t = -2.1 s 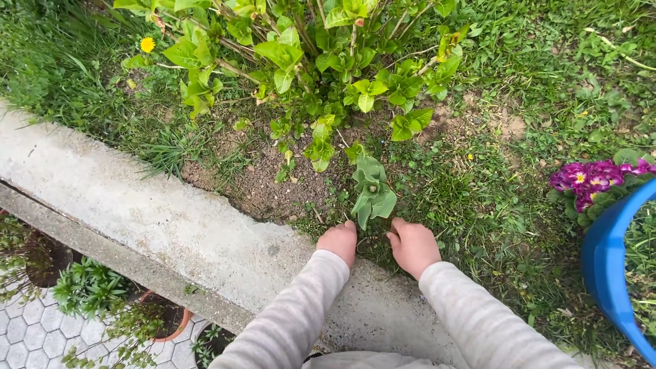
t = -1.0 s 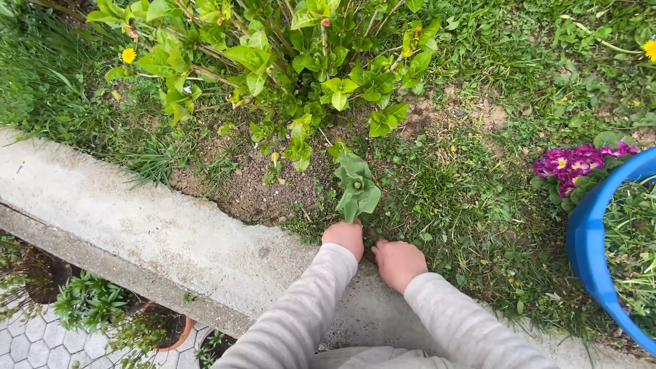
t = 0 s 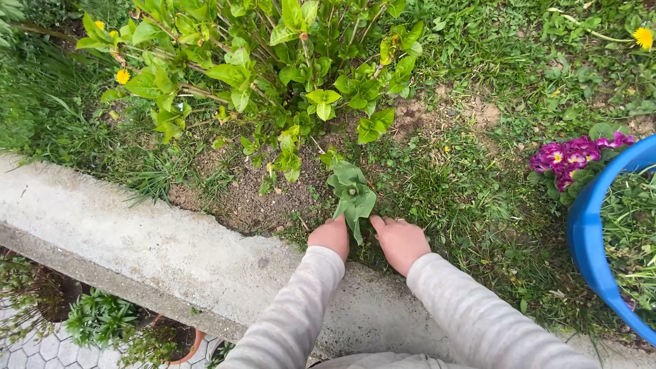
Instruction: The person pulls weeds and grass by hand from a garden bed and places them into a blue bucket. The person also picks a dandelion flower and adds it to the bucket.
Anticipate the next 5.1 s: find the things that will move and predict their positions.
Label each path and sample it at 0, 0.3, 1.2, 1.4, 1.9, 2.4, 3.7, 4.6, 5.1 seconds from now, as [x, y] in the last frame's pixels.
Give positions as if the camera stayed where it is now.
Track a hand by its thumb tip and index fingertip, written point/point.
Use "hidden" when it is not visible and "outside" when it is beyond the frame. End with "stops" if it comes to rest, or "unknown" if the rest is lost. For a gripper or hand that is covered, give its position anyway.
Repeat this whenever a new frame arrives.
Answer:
left hand: [343, 235]/[340, 224] [343, 231]/[342, 228] [394, 264]/[363, 250] [380, 254]/[368, 255] [377, 260]/[370, 265] [384, 271]/[376, 276] [371, 260]/[366, 263] outside/[648, 225] outside
right hand: [379, 235]/[378, 225] [379, 234]/[384, 236] [410, 254]/[415, 264] [413, 259]/[418, 271] [425, 266]/[431, 284] [505, 261]/[501, 281] outside outside outside

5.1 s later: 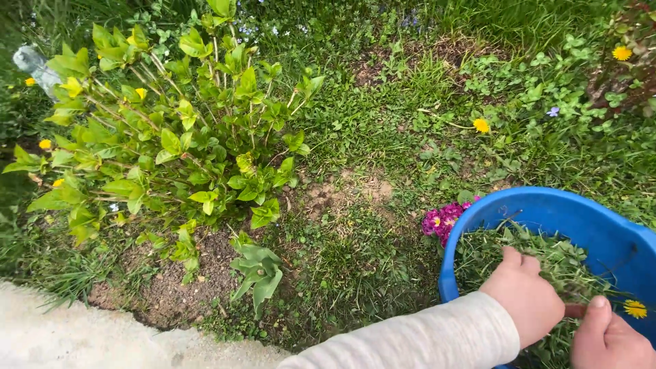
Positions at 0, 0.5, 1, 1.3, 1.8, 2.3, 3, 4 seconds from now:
left hand: [544, 309]/[537, 308] [485, 315]/[488, 304] [279, 345]/[275, 337] [233, 355]/[197, 331] [244, 322]/[217, 302] [222, 320]/[221, 320] [230, 324]/[229, 326] [247, 320]/[233, 316]
right hand: [598, 295]/[569, 307] [534, 277]/[527, 268] [410, 291]/[403, 286] [282, 345]/[283, 342] [224, 348]/[223, 344] [222, 311]/[228, 281] [237, 315]/[246, 313] [273, 337]/[297, 336]

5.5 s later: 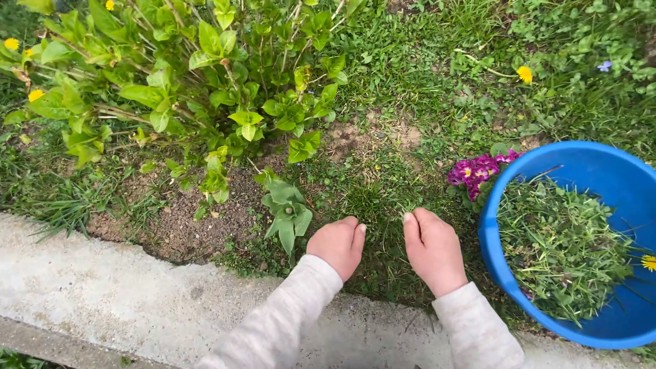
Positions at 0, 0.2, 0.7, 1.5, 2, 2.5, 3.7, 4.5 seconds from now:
left hand: [365, 230]/[355, 238] [487, 214]/[471, 225] [594, 256]/[568, 255] [451, 249]/[453, 244] [417, 295]/[418, 292] [400, 275]/[402, 274] [361, 222]/[363, 216] [343, 161]/[323, 162]
right hand: [411, 216]/[412, 228] [507, 203]/[501, 226] [597, 256]/[597, 241] [469, 281]/[479, 269] [435, 301]/[441, 302] [444, 263]/[453, 274] [397, 189]/[400, 197] [397, 173]/[411, 183]

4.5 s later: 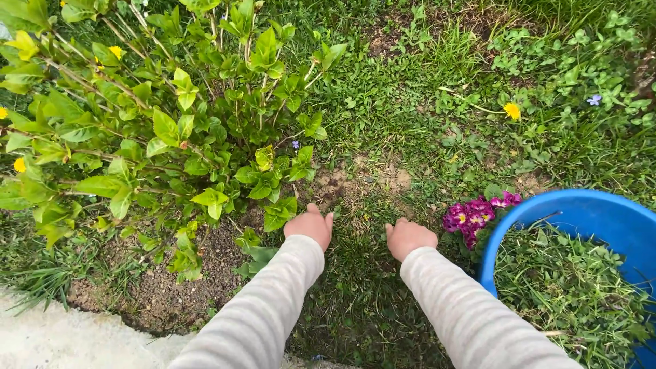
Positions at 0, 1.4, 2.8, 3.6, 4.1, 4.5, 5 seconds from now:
left hand: [331, 217]/[311, 216] [584, 300]/[577, 291] [361, 113]/[349, 93] [340, 125]/[338, 128] [343, 147]/[341, 155] [402, 138]/[399, 133] [397, 149]/[392, 149]
right hand: [387, 225]/[404, 233] [609, 319]/[612, 299] [396, 111]/[407, 104] [382, 140]/[384, 144] [473, 137]/[476, 145] [513, 127]/[512, 120] [461, 94]/[464, 88]

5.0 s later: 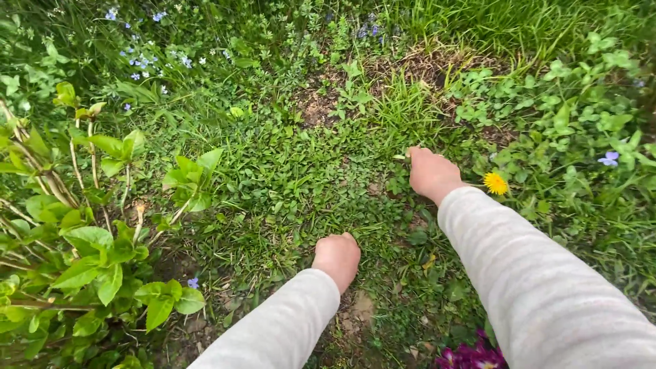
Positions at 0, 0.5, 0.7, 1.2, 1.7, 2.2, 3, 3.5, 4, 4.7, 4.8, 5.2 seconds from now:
yellow dandelion with long stem: [494, 183] [483, 190] [480, 206] [489, 222] [499, 240] [510, 259] outside outside outside hidden hidden hidden
left hand: [346, 252]/[341, 253] [344, 252]/[342, 254] [343, 251]/[341, 253] [341, 249]/[339, 250] [342, 249]/[337, 253] [360, 287]/[346, 286] [377, 297]/[379, 296] outside outside outside outside outside
right hand: [414, 174]/[417, 163] [393, 164]/[402, 170] [388, 179]/[396, 182] [477, 158]/[478, 147] [503, 196]/[508, 206] [524, 229]/[531, 230] outside outside outside [636, 260]/[643, 291] [571, 230]/[576, 250] [509, 222]/[518, 230]

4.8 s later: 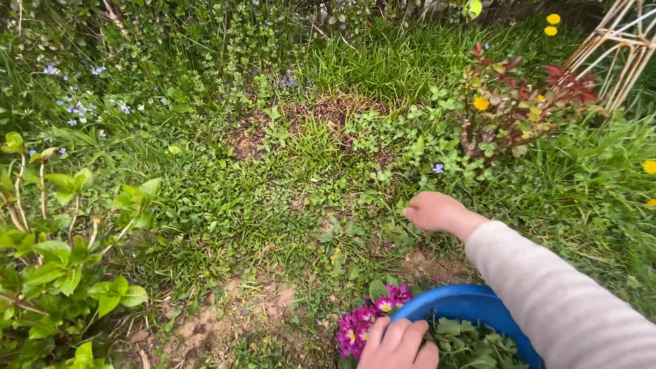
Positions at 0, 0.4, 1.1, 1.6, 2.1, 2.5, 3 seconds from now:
pale green weed stalk: hidden hidden [407, 191] [420, 195] [421, 199] [435, 197] [435, 208]
left hand: [434, 352]/[430, 349] [415, 328]/[410, 323] [384, 309]/[382, 303] [347, 309]/[348, 305] [304, 288]/[301, 284] [309, 253]/[280, 251] [287, 267]/[281, 268]
right hand: [402, 212]/[410, 225] [390, 218]/[399, 224] [433, 193]/[420, 185] [445, 208]/[448, 220] [433, 209]/[438, 218] [429, 211]/[456, 219] [446, 228]/[450, 226]

